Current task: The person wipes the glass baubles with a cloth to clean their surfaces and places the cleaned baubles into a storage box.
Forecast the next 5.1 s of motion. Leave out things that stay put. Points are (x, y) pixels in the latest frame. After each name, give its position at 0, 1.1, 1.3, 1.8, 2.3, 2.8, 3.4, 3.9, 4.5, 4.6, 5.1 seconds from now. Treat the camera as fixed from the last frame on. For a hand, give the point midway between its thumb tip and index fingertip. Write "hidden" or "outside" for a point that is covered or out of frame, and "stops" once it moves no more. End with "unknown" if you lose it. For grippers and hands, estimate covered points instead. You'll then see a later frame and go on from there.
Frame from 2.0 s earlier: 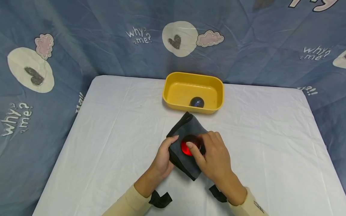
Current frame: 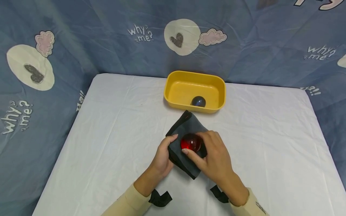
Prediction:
red glass bauble: (190, 143) (189, 144) (190, 145) (187, 144) (189, 145) (189, 145) (194, 141) (200, 135) (212, 118) (214, 116) (221, 109)
left hand: (176, 133) (176, 133) (176, 134) (174, 133) (174, 133) (175, 136) (173, 137) (171, 136) (167, 135) stops
right hand: (184, 143) (184, 142) (185, 141) (180, 143) (181, 143) (184, 141) (192, 138) (196, 132) (207, 115) (210, 113) (217, 106)

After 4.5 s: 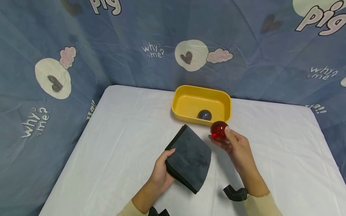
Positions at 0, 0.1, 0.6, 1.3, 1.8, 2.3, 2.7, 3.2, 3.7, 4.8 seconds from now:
red glass bauble: (219, 130) (221, 128) (228, 122) (226, 115) (223, 114) (219, 114) (217, 115) (215, 116) (215, 117) (216, 119)
right hand: (215, 127) (217, 125) (224, 119) (221, 113) (217, 113) (213, 114) (211, 116) (210, 119) (210, 119) (208, 118)

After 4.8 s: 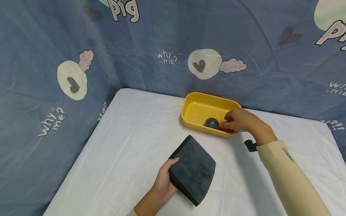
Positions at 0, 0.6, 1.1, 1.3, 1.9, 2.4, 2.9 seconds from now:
folded dark gray cloth: hidden (183, 167) (166, 161) (162, 160) (153, 158) stops
right hand: (218, 126) (225, 114) (240, 118) (246, 124) (254, 152) (249, 162) (247, 170)

